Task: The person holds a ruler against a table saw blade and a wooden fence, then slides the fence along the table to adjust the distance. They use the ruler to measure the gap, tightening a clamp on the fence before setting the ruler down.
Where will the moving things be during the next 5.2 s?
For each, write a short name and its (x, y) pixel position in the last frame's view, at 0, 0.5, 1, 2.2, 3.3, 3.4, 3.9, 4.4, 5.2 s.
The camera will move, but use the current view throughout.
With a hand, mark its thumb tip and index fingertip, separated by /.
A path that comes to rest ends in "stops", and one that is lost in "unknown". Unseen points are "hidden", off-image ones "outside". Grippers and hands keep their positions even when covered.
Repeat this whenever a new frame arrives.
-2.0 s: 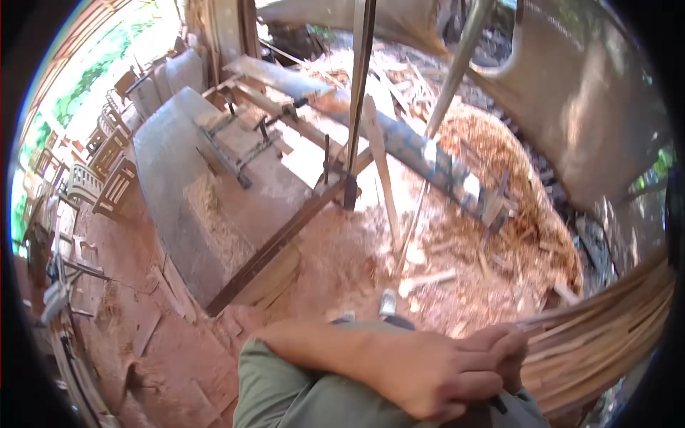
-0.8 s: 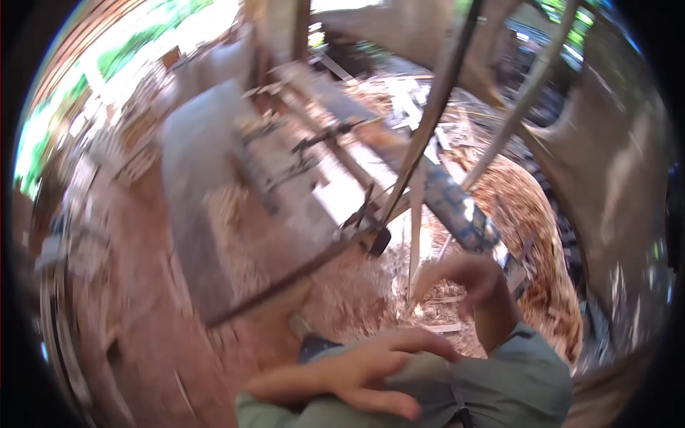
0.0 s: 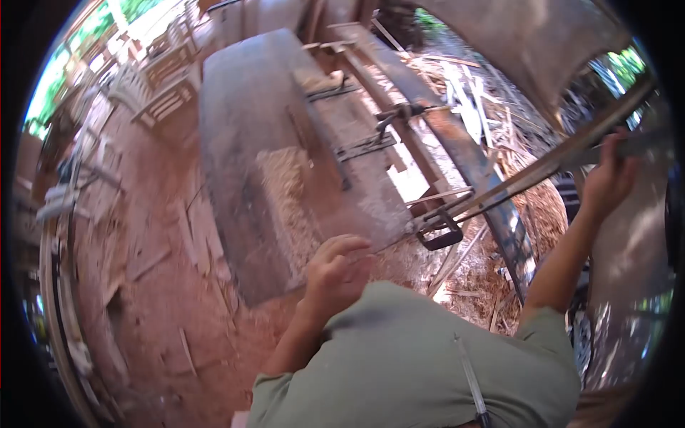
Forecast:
flat metal ruler: (645, 141) (286, 225) (257, 155) (274, 250) (306, 237) (275, 218) (269, 200) (265, 186) (272, 184)
wood and metal saw fence: (320, 131) (320, 131) (320, 131) (320, 131) (320, 131) (320, 131) (320, 131) (330, 145) (317, 123)
left hand: (371, 259)/(362, 259) (281, 230)/(286, 224) (245, 164)/(249, 158) (282, 265)/(279, 264) (297, 246)/(292, 252) (271, 228)/(267, 239) (251, 167)/(244, 179) stops
right hand: (586, 151)/(587, 146) (411, 215)/(413, 203) (448, 394)/(450, 395) (439, 422)/(439, 423) (440, 345)/(438, 345) (435, 332)/(433, 333) (400, 159)/(408, 157) (385, 125)/(392, 125) (391, 127)/(378, 119)

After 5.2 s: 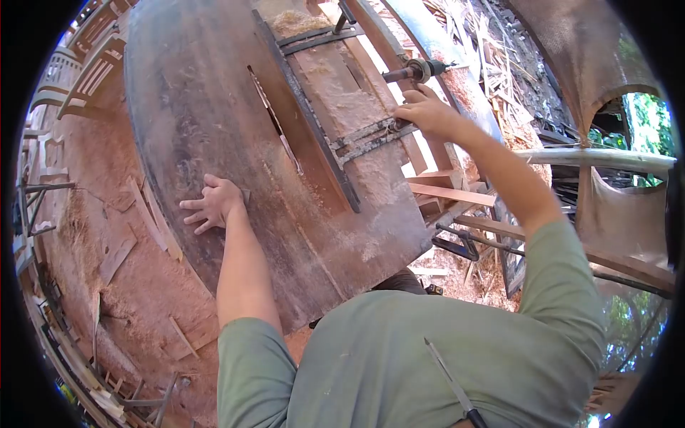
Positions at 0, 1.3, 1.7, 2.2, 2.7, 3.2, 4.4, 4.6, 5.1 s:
flat metal ruler: (244, 196) (245, 194) (245, 193) (245, 195) (245, 193) (245, 195) (278, 244) (287, 237) (305, 163)
wood and metal saw fence: (308, 112) (308, 111) (311, 110) (311, 112) (306, 109) (305, 113) (314, 126) stops
left hand: (206, 176)/(205, 192) (199, 182)/(204, 200) (199, 182)/(204, 198) (199, 183)/(205, 198) (199, 183)/(204, 198) (200, 183)/(205, 199) (294, 265)/(295, 272) (304, 256)/(303, 269) (320, 192)/(317, 202)
right hand: (419, 116)/(402, 101) (329, 8)/(345, 13) (341, 6)/(346, 8) (336, 23)/(340, 22) (341, 18)/(339, 17) (337, 15)/(339, 17) (385, 68)/(385, 66) (385, 70)/(380, 66) (383, 71)/(383, 72)

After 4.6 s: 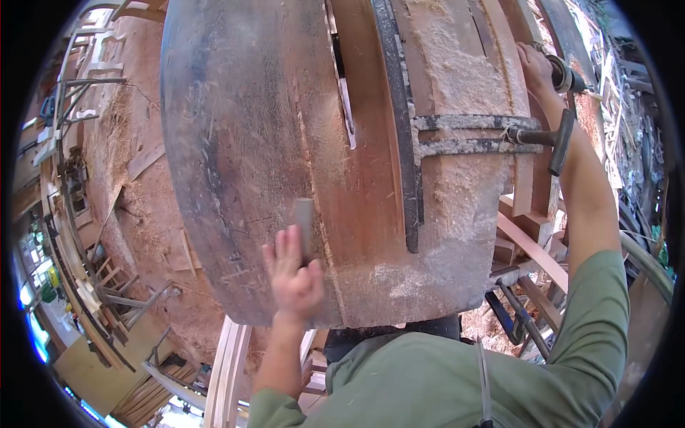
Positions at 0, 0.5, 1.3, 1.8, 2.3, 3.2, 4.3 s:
flat metal ruler: (304, 225) (364, 131) (359, 128) stops
left hand: (315, 260)/(309, 274) (370, 185)/(360, 198) (366, 187)/(359, 185) stops
right hand: (516, 52)/(511, 43) (515, 51)/(512, 52) (508, 42)/(507, 46) (496, 42)/(500, 44) (496, 48)/(499, 49) (506, 53)/(506, 52) (495, 44)/(498, 44)

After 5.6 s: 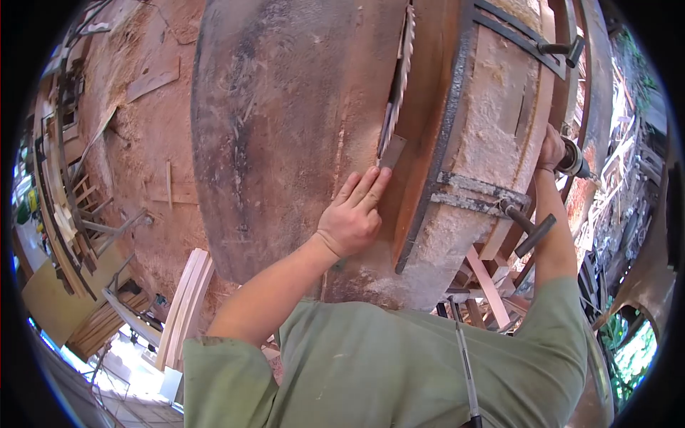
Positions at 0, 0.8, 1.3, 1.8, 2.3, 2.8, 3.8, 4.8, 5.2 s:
right hand: (537, 126)/(540, 120) (536, 124)/(536, 123) (535, 124)/(536, 119) (532, 128)/(534, 120) (532, 123)/(533, 114) (538, 121)/(540, 113) (534, 120)/(534, 121) (532, 120)/(537, 117) (531, 114)/(532, 109)

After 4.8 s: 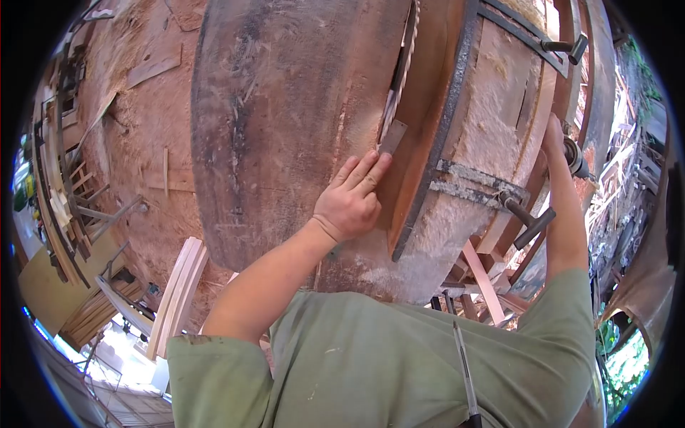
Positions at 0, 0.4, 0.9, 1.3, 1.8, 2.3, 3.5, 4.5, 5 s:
right hand: (533, 117)/(538, 115) (532, 111)/(534, 107) (534, 106)/(534, 102) (536, 111)/(538, 111) (533, 112)/(535, 110) (531, 113)/(533, 108) (533, 113)/(535, 111) (530, 104)/(527, 101) (535, 111)/(536, 114)

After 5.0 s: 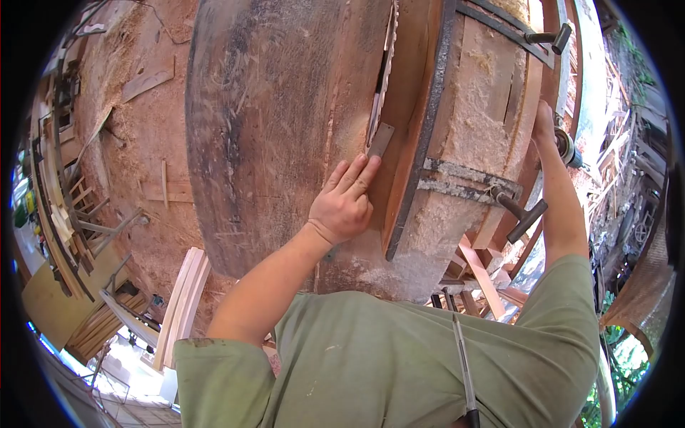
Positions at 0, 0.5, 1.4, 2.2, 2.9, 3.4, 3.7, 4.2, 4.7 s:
right hand: (523, 105)/(526, 107) (523, 102)/(526, 103) (520, 105)/(522, 103) (525, 102)/(527, 101) (524, 102)/(526, 102) (523, 103)/(524, 102) (523, 103)/(524, 103) (521, 103)/(525, 105) (416, 35)/outside

